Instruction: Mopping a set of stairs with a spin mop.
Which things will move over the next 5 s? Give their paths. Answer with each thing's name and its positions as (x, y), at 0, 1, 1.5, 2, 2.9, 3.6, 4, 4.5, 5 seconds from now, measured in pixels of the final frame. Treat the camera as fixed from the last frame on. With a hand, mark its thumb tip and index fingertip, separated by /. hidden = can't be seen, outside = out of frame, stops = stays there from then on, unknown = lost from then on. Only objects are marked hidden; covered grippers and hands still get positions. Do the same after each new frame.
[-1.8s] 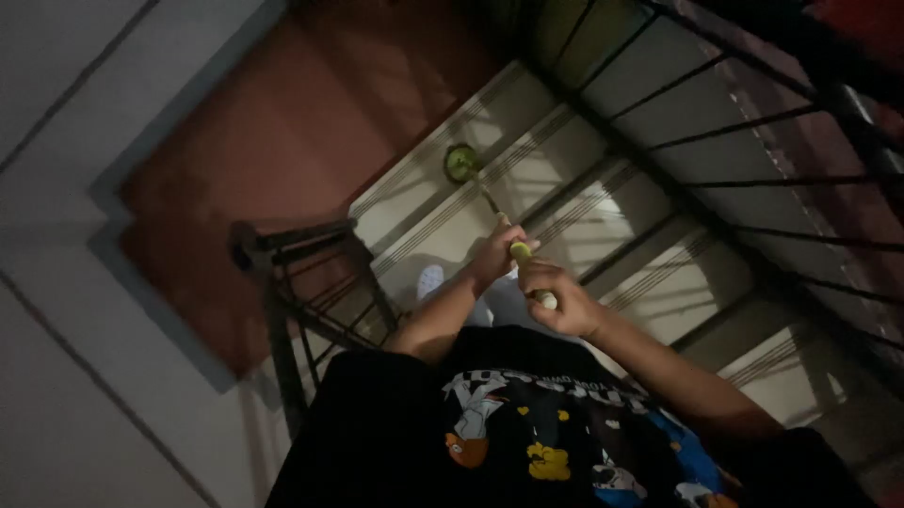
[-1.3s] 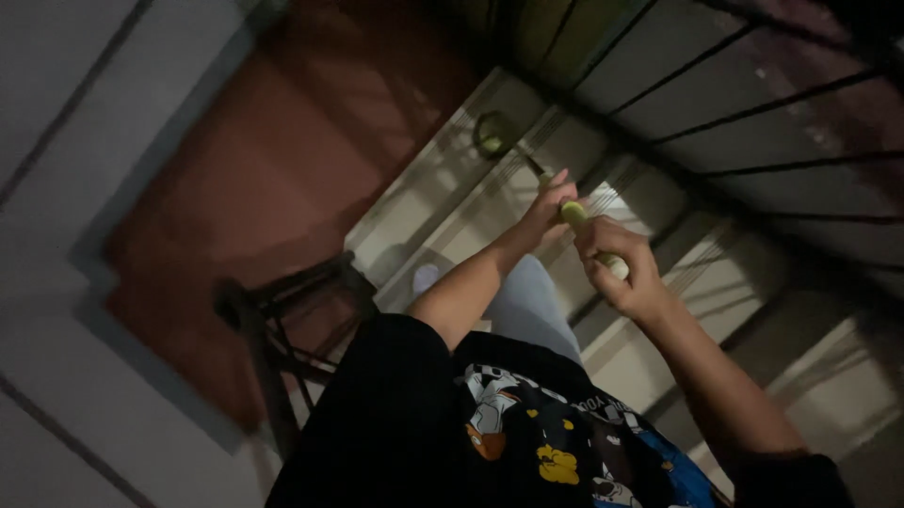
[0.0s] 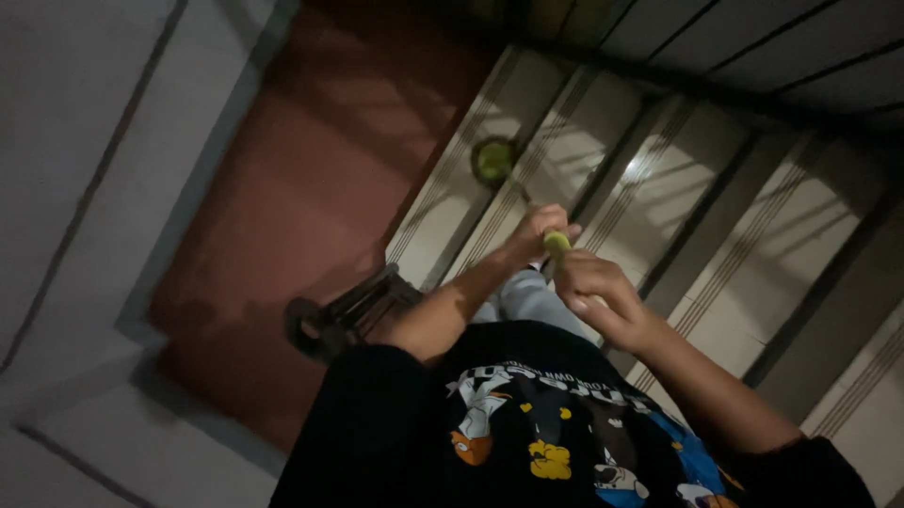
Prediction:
green spin mop: (531, 207) (528, 201) (528, 164) (499, 270) (534, 252) (505, 310) (521, 305) (503, 314) (554, 222)
left hand: (579, 231)/(559, 236) (553, 252)/(535, 239) (533, 181)/(540, 177) (561, 302)/(548, 295) (602, 250)/(580, 261) (586, 276)/(562, 295) (595, 288)/(572, 302) (568, 284)/(547, 302) (603, 242)/(578, 242)
right hand: (575, 306)/(580, 306) (497, 311)/(486, 292) (500, 248)/(498, 237) (539, 397)/(533, 384) (630, 409)/(623, 396) (673, 427)/(659, 391) (650, 475)/(632, 444) (648, 433)/(627, 400) (580, 393)/(586, 367)

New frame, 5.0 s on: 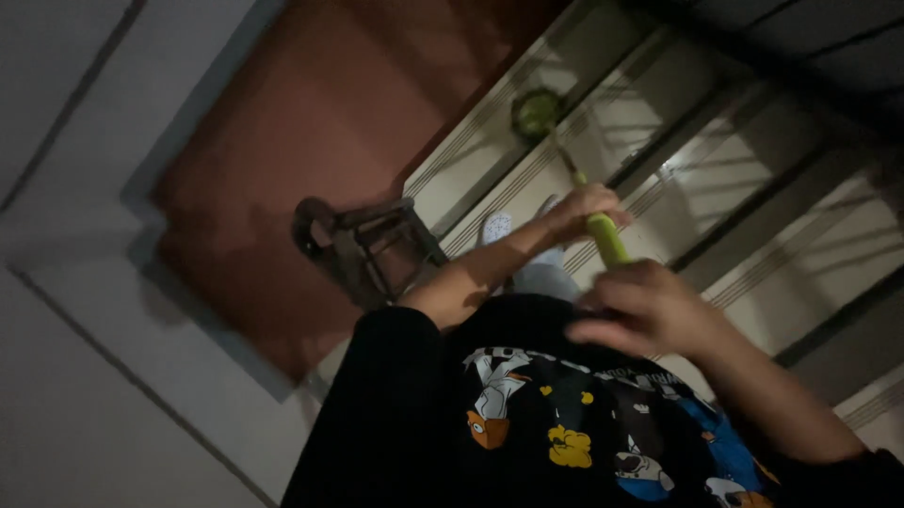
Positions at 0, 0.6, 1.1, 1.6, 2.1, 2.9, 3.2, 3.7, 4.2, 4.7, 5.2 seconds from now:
green spin mop: (579, 179) (586, 170) (573, 148) (569, 152) (573, 148) (608, 143) (597, 187) (579, 201) (620, 131) (627, 152) (649, 160)
left hand: (625, 216)/(599, 215) (607, 230)/(583, 217) (593, 182)/(573, 185) (589, 190)/(571, 189) (575, 195)/(564, 195) (615, 185)/(601, 181) (614, 230)/(607, 227) (602, 227)/(589, 231) (614, 168)/(620, 147) (608, 228)/(594, 182) (637, 229)/(643, 208)
right hand: (581, 339)/(591, 315) (548, 301)/(556, 293) (552, 237)/(562, 231) (535, 251)/(554, 249) (516, 254)/(544, 253) (586, 242)/(593, 244) (605, 304)/(624, 308) (592, 348)/(617, 337) (574, 232)/(590, 237) (582, 228)/(595, 231) (611, 243)/(620, 241)

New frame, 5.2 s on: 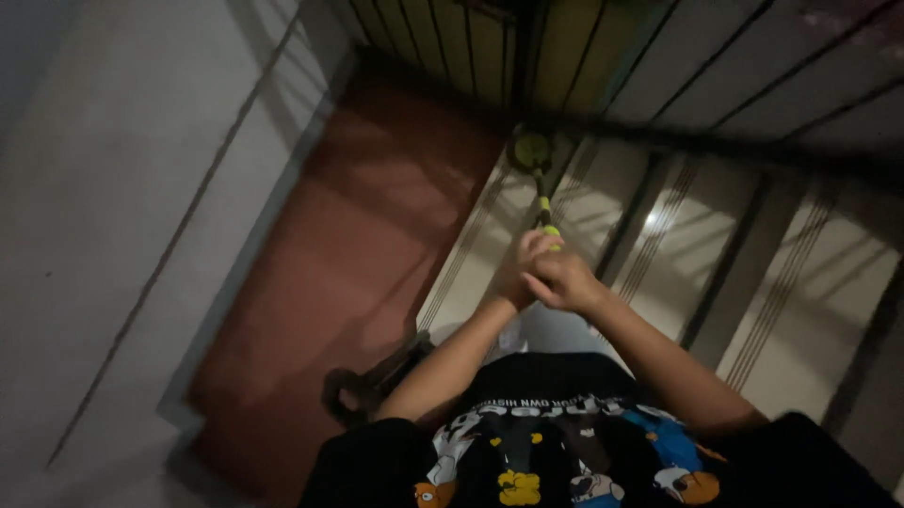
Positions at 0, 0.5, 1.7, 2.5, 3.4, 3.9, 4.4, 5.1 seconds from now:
green spin mop: (545, 205) (585, 193) (620, 185) (640, 148) (635, 165) (621, 229) (691, 229) (653, 294)
left hand: (558, 265)/(558, 245) (613, 241)/(608, 235) (658, 183)/(657, 172) (676, 171)/(674, 118) (655, 211)/(653, 207) (663, 270)/(656, 264) (680, 282)/(668, 275) (620, 338)/(608, 312)
right hand: (526, 280)/(534, 277) (581, 254)/(591, 256) (650, 164)/(637, 168) (674, 113)/(679, 107) (795, 137)/(784, 144) unknown

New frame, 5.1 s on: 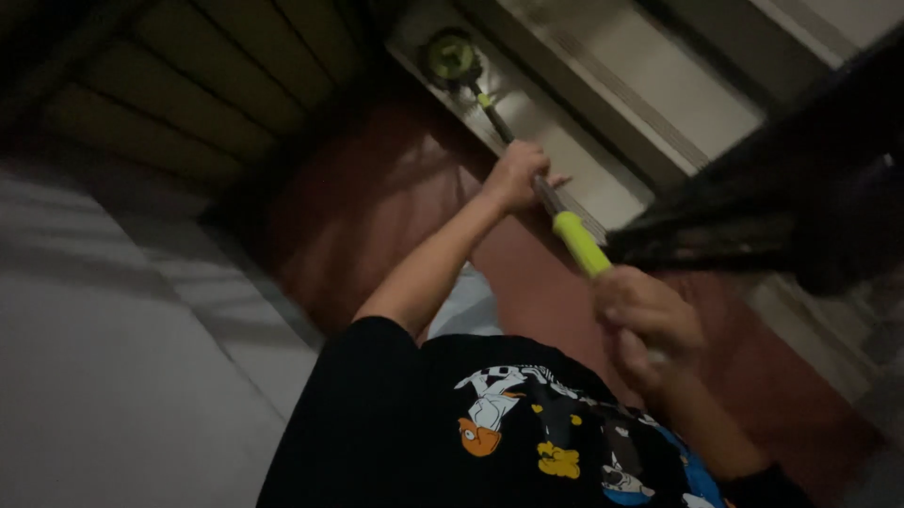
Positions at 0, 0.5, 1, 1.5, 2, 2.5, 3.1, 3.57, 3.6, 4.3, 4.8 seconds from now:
green spin mop: (523, 158) (634, 235) (580, 188) (573, 175) (572, 178) (575, 167) (566, 208) (516, 160) (513, 154) (437, 117) (522, 173)
left hand: (567, 179)/(536, 177) (693, 269)/(657, 269) (579, 228)/(606, 201) (596, 214)/(615, 177) (600, 227)/(610, 197) (597, 216)/(611, 187) (611, 291)/(620, 266) (570, 222)/(564, 217) (564, 216)/(561, 210) (487, 169)/(467, 158) (577, 239)/(542, 222)
right hand: (631, 339)/(614, 312) (714, 404)/(701, 371) (663, 339)/(688, 306) (660, 319)/(682, 294) (637, 304)/(646, 286) (632, 297)/(637, 267) (691, 371)/(649, 362) (622, 274)/(611, 293) (616, 261)/(606, 280) (475, 235)/(471, 227) (548, 332)/(548, 312)

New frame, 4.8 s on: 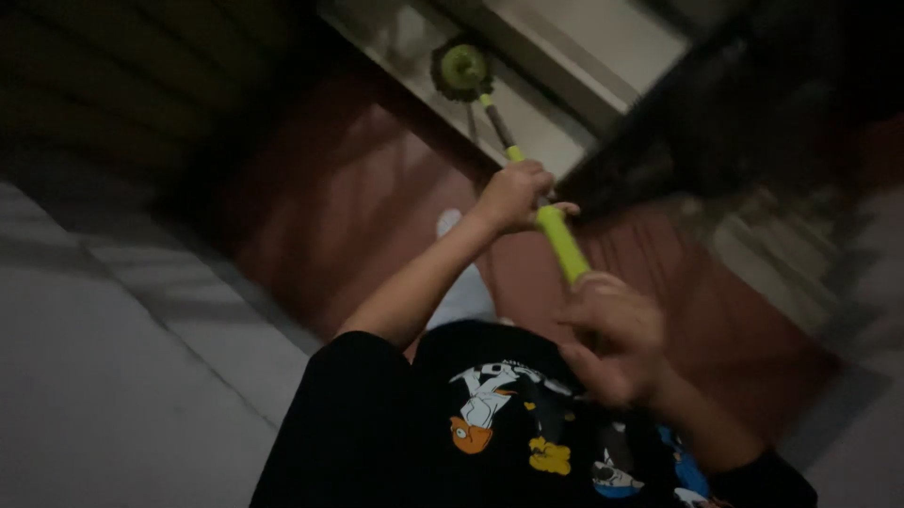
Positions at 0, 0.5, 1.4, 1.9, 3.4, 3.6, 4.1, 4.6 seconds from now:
green spin mop: (516, 155) (555, 218) (465, 205) (459, 250) (355, 171) (348, 143) (388, 165) (437, 298)
left hand: (571, 215)/(533, 198) (604, 269)/(570, 255) (514, 230)/(488, 232) (521, 251)/(502, 260) (420, 209)/(413, 173) (421, 191)/(413, 156) (457, 208)/(452, 185) (557, 330)/(539, 329)
right hand: (562, 340)/(559, 316) (564, 417)/(567, 404) (501, 345)/(512, 354) (544, 365)/(545, 360) (409, 240)/(417, 239) (401, 208)/(410, 206) (448, 237)/(454, 234) (563, 413)/(566, 409)

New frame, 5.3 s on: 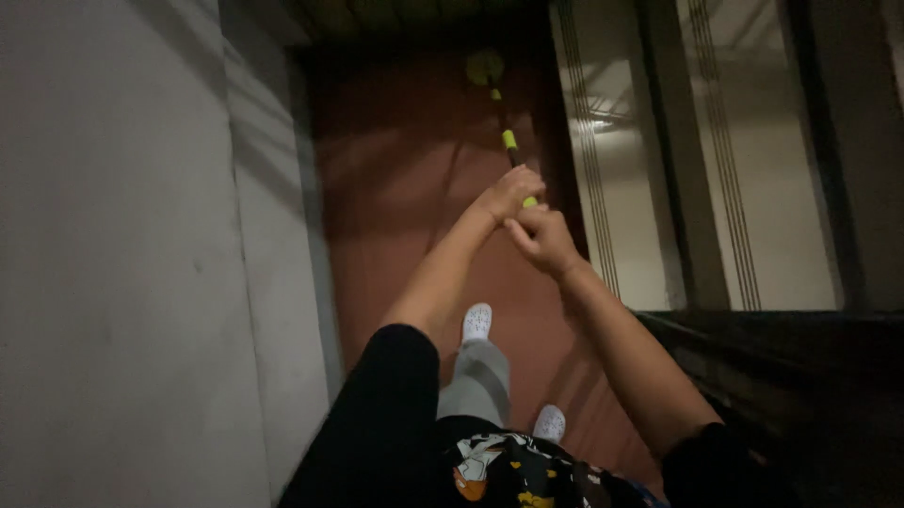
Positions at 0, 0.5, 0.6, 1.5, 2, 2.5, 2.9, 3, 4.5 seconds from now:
green spin mop: (508, 140) (489, 212) (478, 194) (482, 267) (444, 180) (425, 209) (381, 186) (365, 172) (381, 307)
left hand: (544, 200)/(539, 192) (549, 295)/(536, 291) (530, 276)/(518, 271) (561, 340)/(543, 336) (499, 243)/(489, 237) (514, 281)/(500, 274) (462, 246)/(450, 244) (446, 227)/(437, 230) (495, 357)/(466, 354)
right hand: (508, 225)/(514, 228) (527, 334)/(528, 328) (507, 305)/(510, 300) (542, 401)/(545, 404) (464, 268)/(472, 271) (500, 314)/(500, 318) (433, 279)/(439, 280) (419, 264)/(430, 268) (468, 409)/(474, 413)

